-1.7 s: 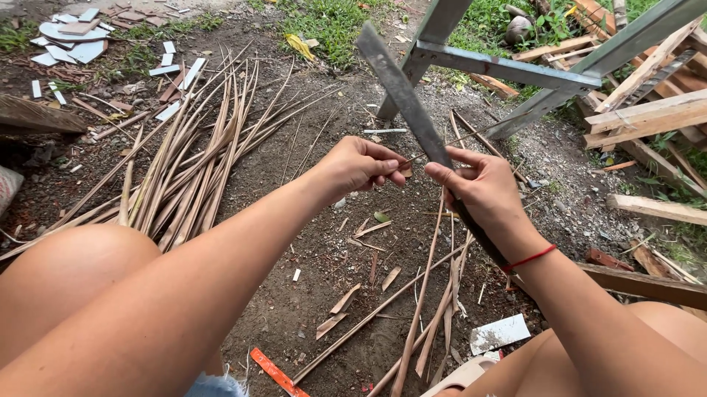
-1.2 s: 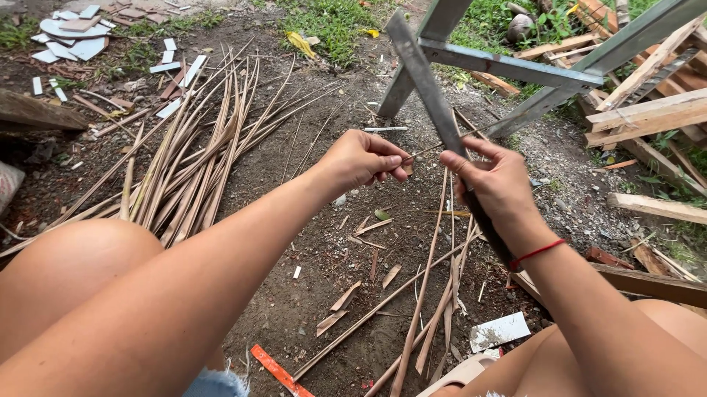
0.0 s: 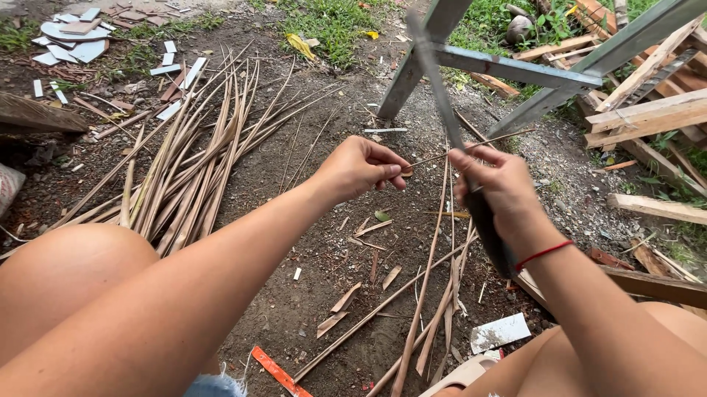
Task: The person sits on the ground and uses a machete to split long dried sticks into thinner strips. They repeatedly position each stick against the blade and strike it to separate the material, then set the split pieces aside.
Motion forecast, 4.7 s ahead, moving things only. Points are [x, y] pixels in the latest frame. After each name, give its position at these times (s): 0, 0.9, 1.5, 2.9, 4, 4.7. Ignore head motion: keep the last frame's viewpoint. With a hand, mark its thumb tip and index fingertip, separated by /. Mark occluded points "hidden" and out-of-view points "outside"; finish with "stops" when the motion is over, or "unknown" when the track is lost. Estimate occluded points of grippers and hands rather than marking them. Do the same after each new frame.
machete with dark handle: [461, 151] [500, 128] [515, 139] [471, 147] [506, 143] [467, 221]
thin palm midrib stick: [442, 156] [448, 156] [441, 136] [436, 150] [435, 163] [336, 174]
left hand: [400, 170]/[407, 170] [397, 168]/[405, 170] [388, 158]/[398, 160] [388, 166]/[398, 166] [388, 171]/[397, 174] [345, 179]/[351, 191]
right hand: [455, 158]/[453, 156] [496, 141]/[496, 147] [511, 126]/[507, 143] [459, 157]/[462, 142] [497, 137]/[496, 141] [432, 206]/[448, 179]

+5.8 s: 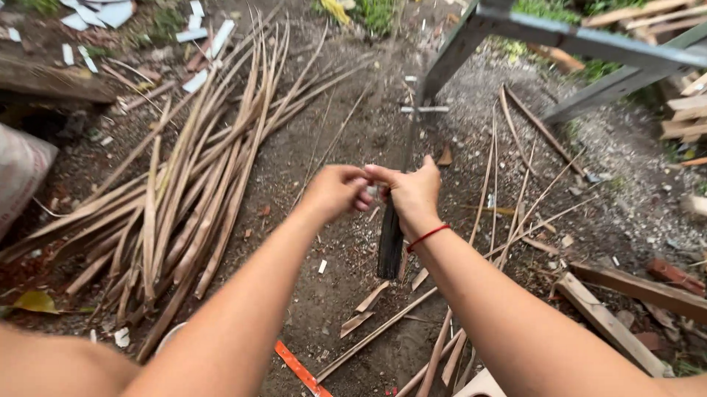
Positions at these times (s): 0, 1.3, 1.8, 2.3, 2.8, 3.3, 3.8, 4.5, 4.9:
machete with dark handle: [402, 176] [366, 202] [370, 205] [361, 209] [405, 116] [470, 90] [433, 135] [427, 198] [411, 225]
thin palm midrib stick: [368, 182] [334, 144] stops
long dried palm leaflet: hidden hidden hidden [231, 124] outside outside outside [598, 91] [515, 191]
left hand: [364, 179]/[373, 182] [292, 219]/[287, 215] [223, 257]/[211, 248] [229, 197]/[217, 196] [289, 65]/[303, 72] [434, 107]/[444, 121] [439, 149]/[447, 162] [410, 183]/[407, 197] [392, 212]/[389, 224]
right hand: [374, 168]/[419, 153] [354, 216]/[385, 203] [355, 212]/[377, 198] [358, 202]/[353, 217] [413, 93]/[407, 149] [478, 114]/[465, 86] [446, 185]/[450, 124] [421, 207]/[414, 204] [407, 217]/[405, 229]

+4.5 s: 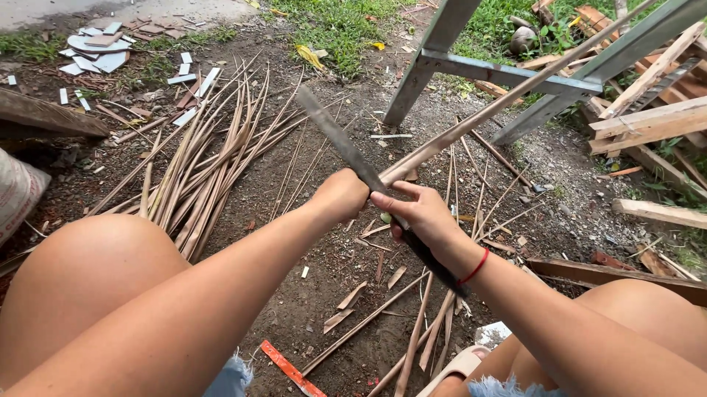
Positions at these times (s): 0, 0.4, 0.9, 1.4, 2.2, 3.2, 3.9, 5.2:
machete with dark handle: [382, 191] [372, 215] [392, 171] [390, 174] [398, 170] [391, 164] [385, 160] [456, 151]
long dried palm leaflet: [497, 107] [451, 184] [503, 101] [499, 100] [507, 106] [510, 104] [509, 102] [488, 117]
left hand: [371, 185]/[370, 198] [359, 212]/[357, 222] [379, 170]/[381, 183] [381, 172]/[385, 188] [387, 171]/[380, 191] [381, 182]/[378, 191] [375, 173]/[374, 190] [357, 186]/[377, 173]
right hand: [377, 197]/[373, 198] [368, 208]/[368, 219] [390, 178]/[382, 181] [394, 192]/[381, 179] [405, 185]/[389, 183] [403, 192]/[400, 178] [404, 198]/[396, 177] [442, 160]/[465, 132]

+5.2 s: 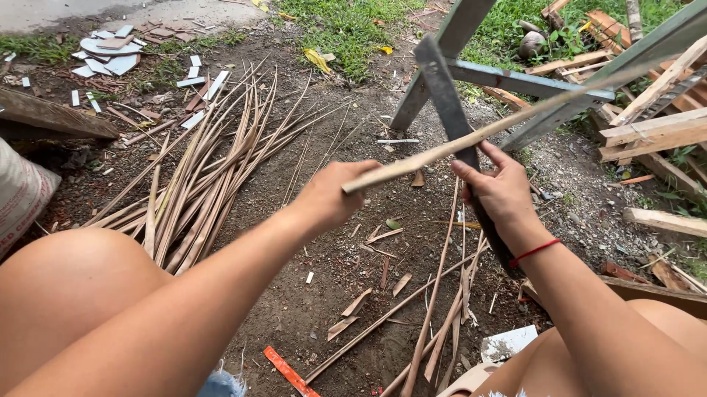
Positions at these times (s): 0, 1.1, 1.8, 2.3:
machete with dark handle: [468, 158] [486, 159] [450, 168] [455, 165]
long dried palm leaflet: [503, 125] [424, 135] [386, 144] [341, 145]
left hand: [368, 192]/[388, 179] [320, 158]/[331, 168] [356, 161]/[366, 169] [354, 177]/[358, 179]
right hand: [454, 167]/[478, 139] [467, 163]/[498, 137] [433, 178]/[458, 146] [440, 177]/[469, 140]

